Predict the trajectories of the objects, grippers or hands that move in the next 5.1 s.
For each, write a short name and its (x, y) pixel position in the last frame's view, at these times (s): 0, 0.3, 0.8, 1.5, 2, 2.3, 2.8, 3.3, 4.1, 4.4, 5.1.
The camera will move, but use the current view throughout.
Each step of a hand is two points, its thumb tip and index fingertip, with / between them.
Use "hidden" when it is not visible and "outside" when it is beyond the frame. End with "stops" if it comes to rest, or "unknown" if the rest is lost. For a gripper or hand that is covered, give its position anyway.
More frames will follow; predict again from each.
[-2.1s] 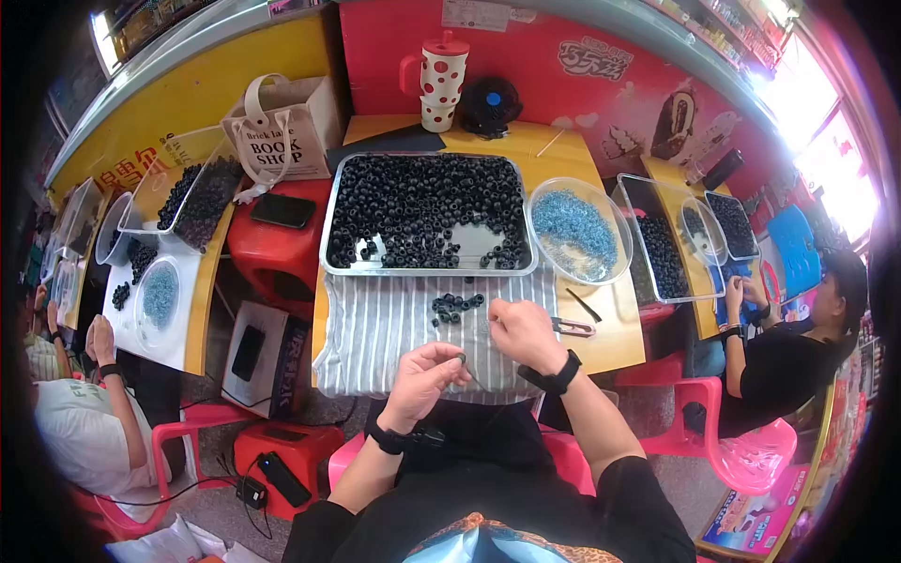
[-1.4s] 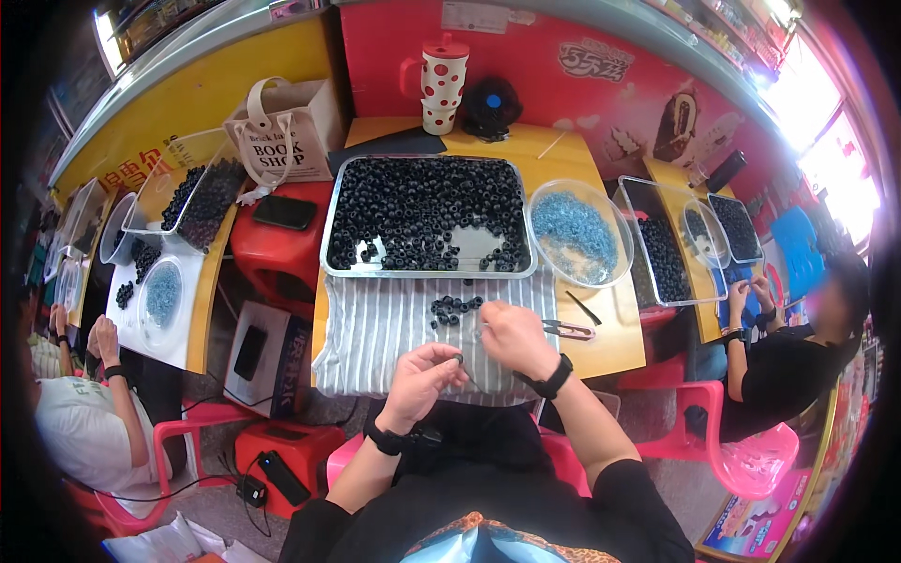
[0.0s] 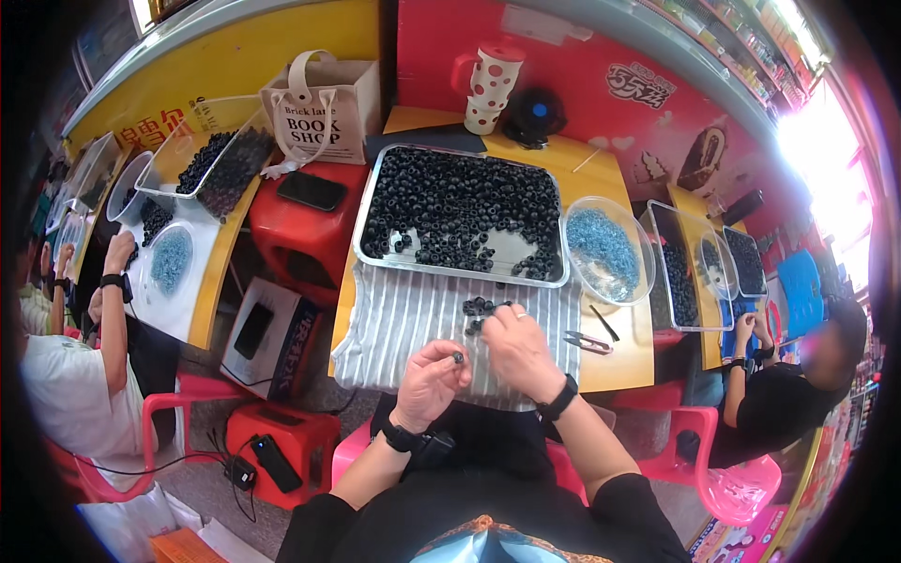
thread with beadwork: (458, 359) (456, 360) (455, 365) (457, 366) (476, 366) (502, 363) (508, 369) (512, 371) (501, 390) (505, 383) (491, 368)
black bead: hidden hidden hidden hidden (538, 352) (534, 358) (512, 369) (513, 371) hidden hidden hidden
left hand: (448, 360)/(456, 353) (448, 361)/(458, 357) (447, 367)/(456, 361) (447, 366)/(456, 360) (467, 365)/(475, 360) (494, 364)/(503, 358) (497, 368)/(505, 360) (502, 374)/(510, 364) (493, 388)/(497, 388) (498, 380)/(509, 375) (478, 354)/(491, 351)
right hand: (489, 338)/(494, 337) (497, 342)/(499, 343) (467, 347)/(466, 335) (483, 341)/(490, 336) (540, 359)/(544, 349) (541, 362)/(546, 357) (519, 378)/(521, 372) (520, 378)/(521, 374) (502, 397)/(500, 387) (514, 389)/(512, 379) (533, 353)/(537, 339)

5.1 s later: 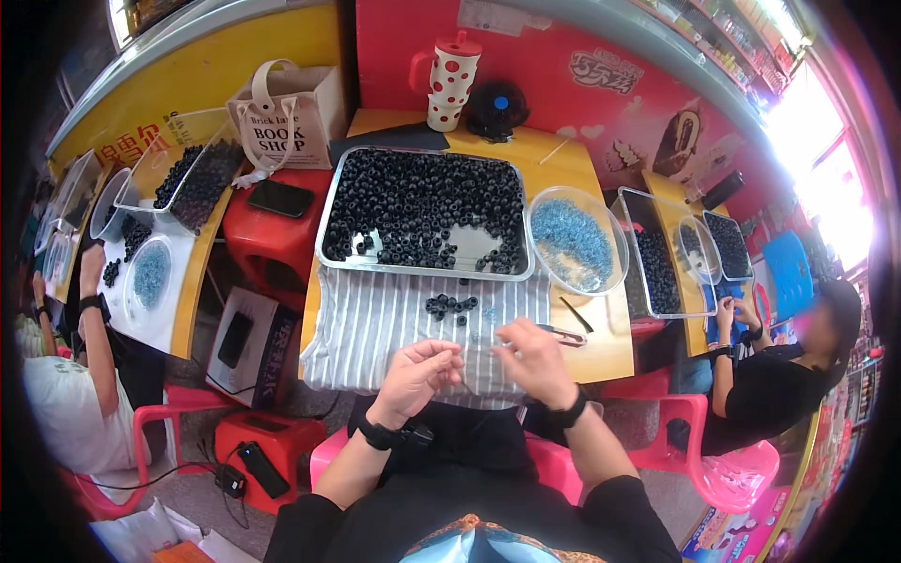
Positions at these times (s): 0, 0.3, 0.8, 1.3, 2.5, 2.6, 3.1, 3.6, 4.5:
thread with beadwork: (459, 366) (461, 365) (473, 362) (477, 356) stops
left hand: (445, 353)/(457, 348) (452, 355)/(461, 349) (469, 360)/(476, 356) (469, 355)/(473, 352) (476, 356)/(477, 353) (476, 357)/(477, 353) (468, 356)/(473, 348) (474, 361)/(472, 359) (473, 358)/(480, 349)
right hand: (502, 349)/(504, 335) (478, 349)/(482, 339) (479, 366)/(480, 358) (486, 361)/(485, 355) (488, 355)/(491, 351) stops

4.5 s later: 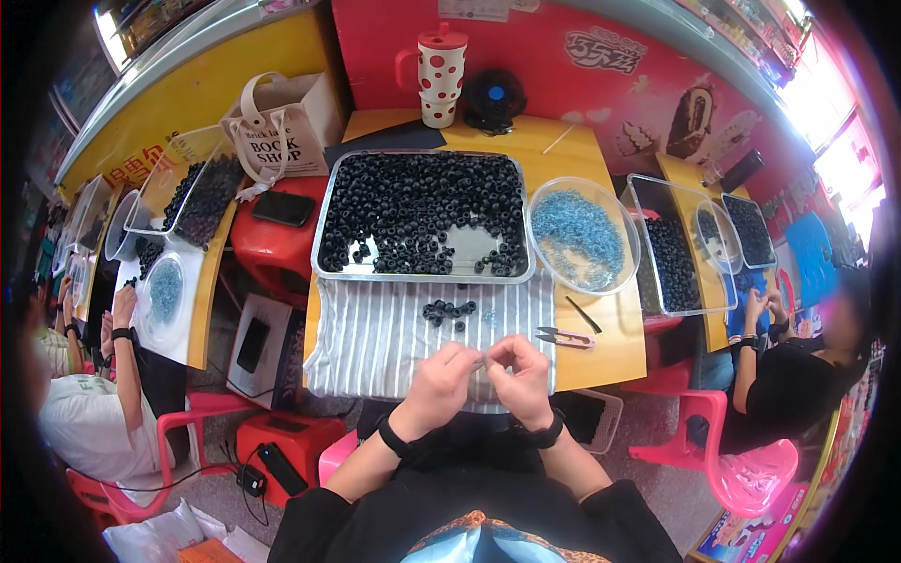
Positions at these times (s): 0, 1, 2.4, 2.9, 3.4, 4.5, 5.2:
thread with beadwork: (483, 359) (484, 356) (461, 379) (458, 381) (447, 364) (453, 366) (443, 379)
black bead: (460, 327) hidden hidden (451, 381) (442, 363) hidden hidden
left hand: (472, 363)/(479, 354) (459, 336)/(459, 326) (454, 383)/(464, 373) (452, 383)/(462, 372) (438, 366)/(449, 353) (445, 369)/(455, 358) (440, 378)/(451, 338)
right hand: (491, 361)/(495, 360) (506, 366)/(502, 358) (468, 389)/(467, 386) (464, 386)/(466, 383) (482, 316)/(480, 309) (460, 374)/(459, 369) (448, 387)/(441, 375)

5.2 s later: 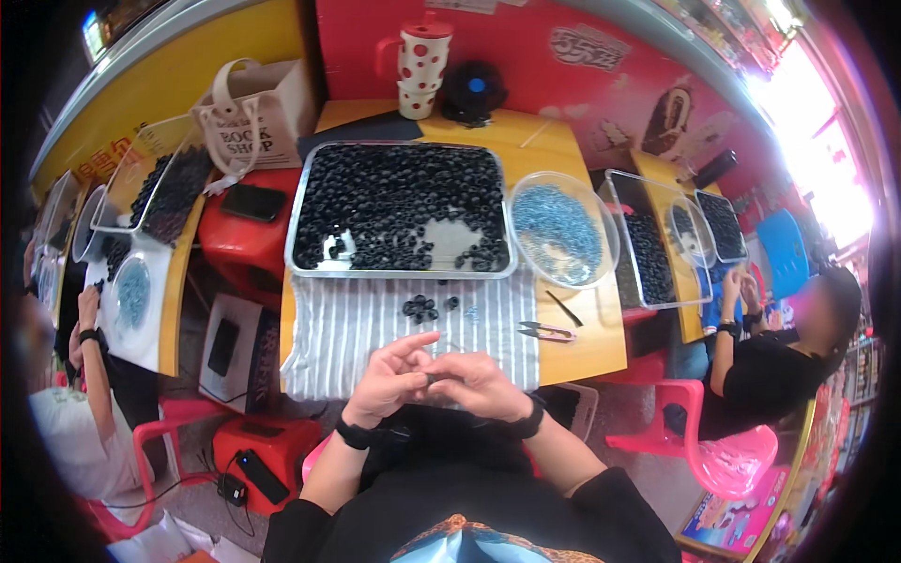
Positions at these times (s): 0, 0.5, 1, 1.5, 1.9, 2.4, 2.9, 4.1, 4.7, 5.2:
thread with beadwork: (429, 377) (437, 371) (428, 362) (426, 362) (432, 353) (445, 360) (444, 367) (431, 366) (448, 393) (441, 366)
black bead: (452, 303) (452, 303) (452, 303) (452, 303) (455, 298) (450, 331) (445, 367) hidden hidden hidden
left hand: (427, 376)/(435, 335) (419, 360)/(435, 341) (407, 348)/(420, 338) (421, 345)/(432, 334) (415, 345)/(426, 335) (441, 362)/(448, 349) (441, 373)/(442, 363) (421, 367)/(429, 355) (440, 394)/(448, 385) (432, 368)/(444, 358)
right hand: (437, 385)/(428, 373) (609, 292)/(617, 275) outside (506, 466)/(494, 457) (462, 317)/(458, 311) (454, 364)/(447, 357) (455, 373)/(453, 366) (450, 371)/(448, 366) (449, 399)/(458, 397) (468, 346)/(475, 345)

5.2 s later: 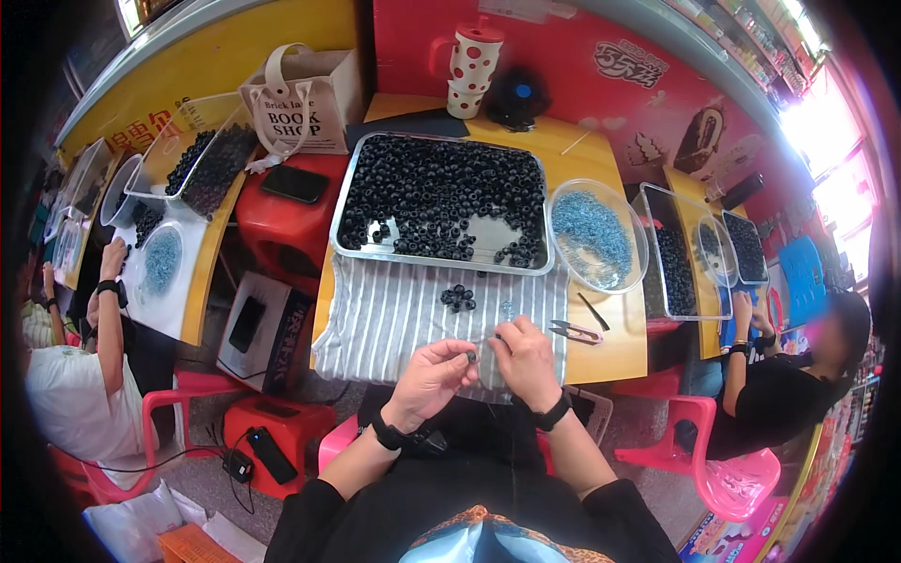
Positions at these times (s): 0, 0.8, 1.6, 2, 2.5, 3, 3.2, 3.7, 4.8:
thread with beadwork: (470, 356) (476, 365) (479, 373) (463, 354) (456, 341) (466, 346) (469, 349) stops
black bead: hidden hidden hidden hidden (444, 326) (465, 342) (468, 346) hidden hidden
left hand: (462, 358)/(474, 349) (466, 363)/(474, 352) (469, 368)/(480, 349) (458, 317)/(449, 306) (446, 329)/(446, 322) (459, 349)/(465, 336) (463, 352)/(468, 341) (466, 352)/(473, 343) (460, 353)/(466, 341)
right hand: (497, 340)/(504, 340) (482, 371)/(485, 368) (517, 366)/(519, 355) (673, 275)/(683, 260) (469, 350)/(470, 341) (479, 351)/(476, 343) (485, 359)/(476, 345) (481, 366)/(477, 342) (504, 319)/(503, 314)

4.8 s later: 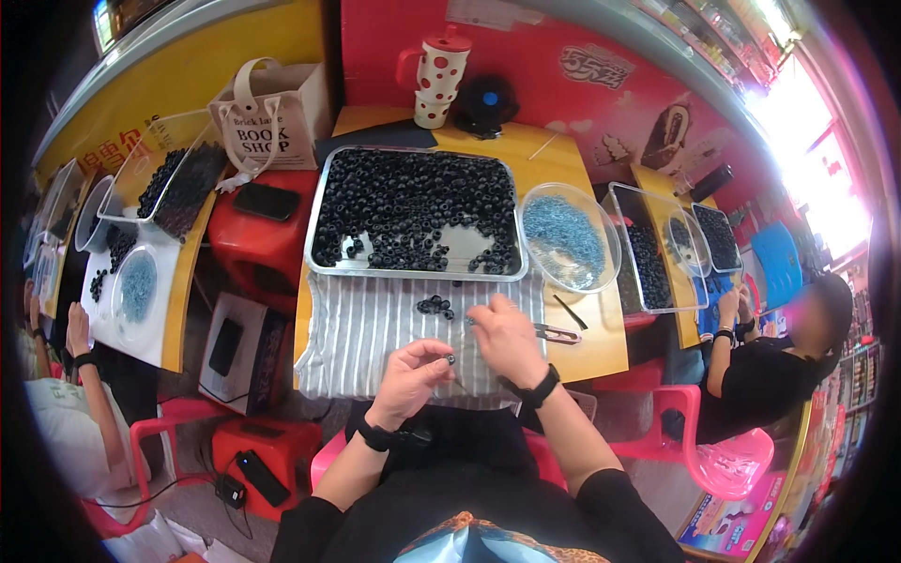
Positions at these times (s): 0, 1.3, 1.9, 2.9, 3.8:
right hand: (482, 327)/(480, 322) (448, 316)/(446, 310) (465, 321)/(466, 314) (460, 371)/(459, 368) (454, 382)/(445, 375)

